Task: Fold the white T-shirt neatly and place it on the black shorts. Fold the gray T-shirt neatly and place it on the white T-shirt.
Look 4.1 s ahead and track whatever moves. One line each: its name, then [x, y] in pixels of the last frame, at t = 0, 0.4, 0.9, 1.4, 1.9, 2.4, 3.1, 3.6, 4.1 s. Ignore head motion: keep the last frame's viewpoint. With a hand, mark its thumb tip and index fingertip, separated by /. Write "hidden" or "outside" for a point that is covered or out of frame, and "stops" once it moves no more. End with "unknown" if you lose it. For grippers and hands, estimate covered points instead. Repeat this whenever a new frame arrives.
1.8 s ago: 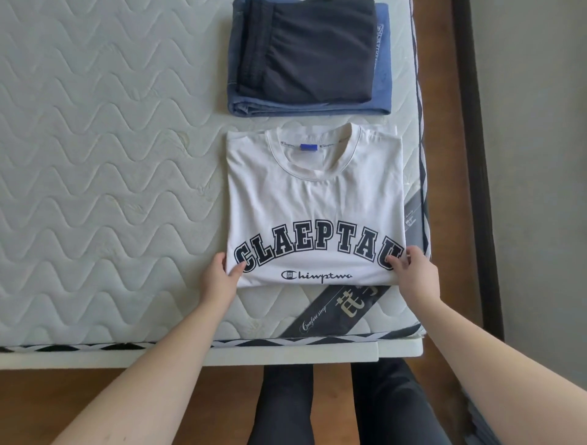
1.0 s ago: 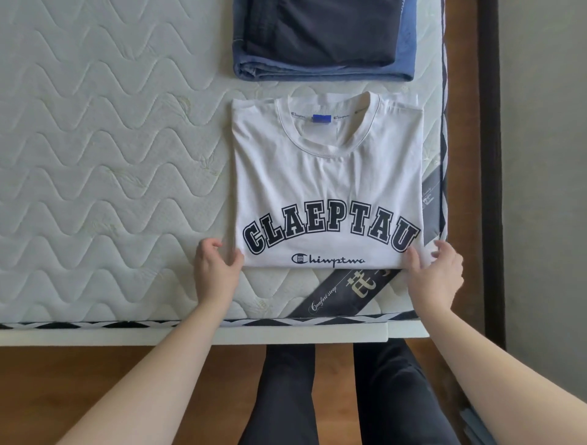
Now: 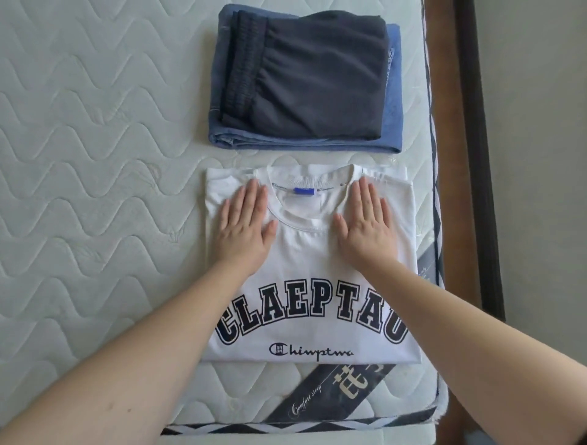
left hand: [271, 220]/[257, 188] [266, 206]/[242, 178] [236, 219]/[218, 189] [282, 341]/[276, 307] outside/[270, 397] unknown
right hand: [340, 212]/[360, 182] [351, 202]/[361, 171] [373, 214]/[396, 182] [317, 344]/[323, 307] [351, 422]/[351, 379] outside unknown

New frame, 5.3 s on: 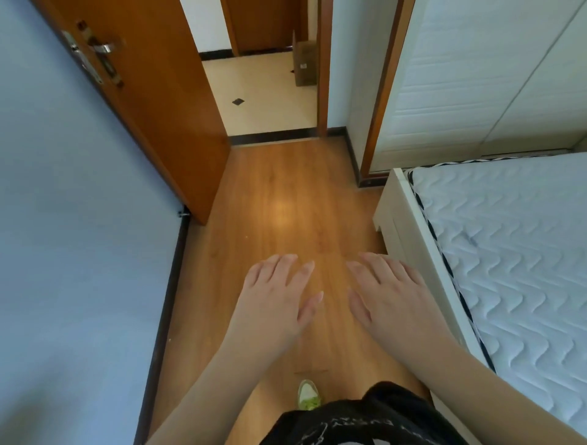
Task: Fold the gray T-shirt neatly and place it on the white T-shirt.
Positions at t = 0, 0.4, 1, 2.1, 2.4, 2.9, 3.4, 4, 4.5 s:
left hand: [316, 291]/[305, 267] [313, 208]/[307, 200] [340, 112]/[335, 112] [394, 51]/[397, 50] [417, 36]/[419, 41] [442, 23]/[447, 30] [483, 21]/[492, 27] [568, 23]/[572, 27] outside
right hand: [355, 288]/[358, 273] [344, 198]/[348, 194] [356, 111]/[358, 114] [407, 58]/[416, 57] [431, 52]/[439, 54] [449, 36]/[457, 43] [490, 34]/[501, 38] [574, 32]/[584, 38] outside

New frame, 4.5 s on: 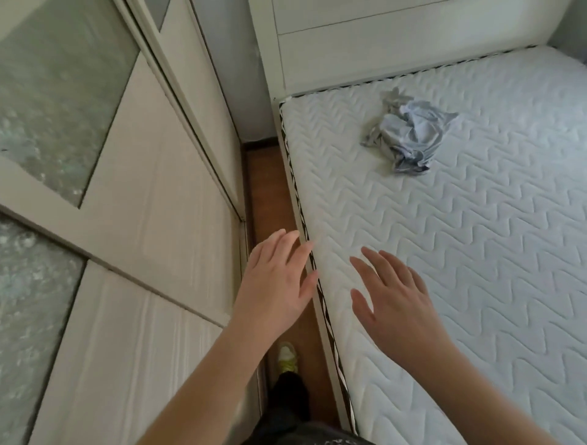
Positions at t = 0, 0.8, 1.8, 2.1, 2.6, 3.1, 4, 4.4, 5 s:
left hand: [315, 268]/[306, 244] [367, 124]/[372, 113] [348, 12]/[360, 7] [345, 19]/[361, 16] [359, 43]/[373, 40] [351, 50]/[363, 49] [380, 112]/[391, 111] [383, 140]/[392, 143] [383, 136]/[386, 141]
right hand: [355, 289]/[354, 257] [383, 144]/[399, 132] [388, 44]/[404, 34] [376, 46]/[394, 38] [383, 68]/[400, 61] [368, 68]/[385, 63] [393, 130]/[408, 132] [387, 155]/[396, 156] [398, 162]/[399, 158]

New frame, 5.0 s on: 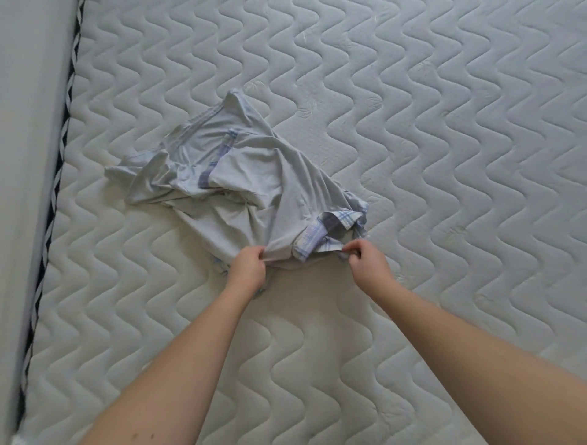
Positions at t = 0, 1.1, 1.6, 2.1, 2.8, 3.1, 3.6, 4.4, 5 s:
gray T-shirt with plaid collar: [249, 188] [376, 291] [410, 298] [445, 403] [385, 341] [336, 368] [348, 362] [373, 420] [342, 404]
right hand: [351, 255]/[342, 251] outside/[519, 325] outside/[432, 437] unknown

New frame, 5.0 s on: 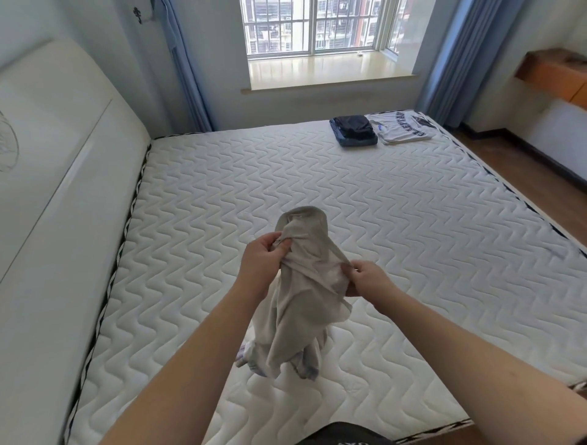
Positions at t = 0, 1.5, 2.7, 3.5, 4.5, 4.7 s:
gray T-shirt with plaid collar: [301, 294] [303, 285] [303, 280] [303, 268] [304, 188] [306, 234]
left hand: [290, 240]/[293, 236] [243, 219]/[245, 220] [176, 233]/[184, 245] [203, 193]/[206, 191] [203, 187]/[207, 185] [218, 274]/[220, 276]
right hand: [341, 262]/[336, 276] [392, 217]/[383, 212] [426, 234]/[418, 231] [405, 190]/[404, 185] [412, 168]/[410, 164] [416, 244]/[415, 241]

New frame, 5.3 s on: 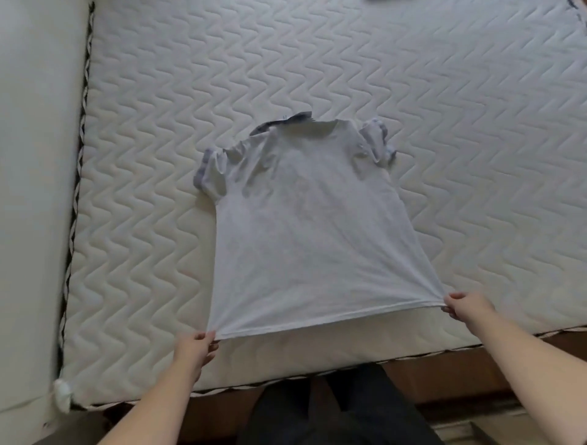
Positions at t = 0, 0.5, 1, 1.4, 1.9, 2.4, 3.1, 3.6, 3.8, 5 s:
gray T-shirt with plaid collar: [312, 229] [316, 245] [315, 246] [316, 247] [316, 247] [316, 247] [311, 236] [305, 236] [309, 238] [305, 232]
left hand: [213, 334]/[212, 336] [222, 369]/[222, 376] [230, 378]/[228, 380] [229, 359]/[228, 359] [236, 296]/[233, 286] [226, 246]/[222, 235] [225, 185]/[220, 188] [186, 215]/[188, 223] [203, 234]/[193, 226] [196, 231]/[198, 236]
right hand: [447, 303]/[448, 303] [445, 334]/[446, 340] [440, 345]/[444, 348] [418, 315]/[421, 311] [330, 264]/[336, 250] [274, 206]/[281, 188] [264, 177]/[261, 159] [255, 183]/[253, 162] [237, 201]/[231, 183] [224, 236]/[221, 222]

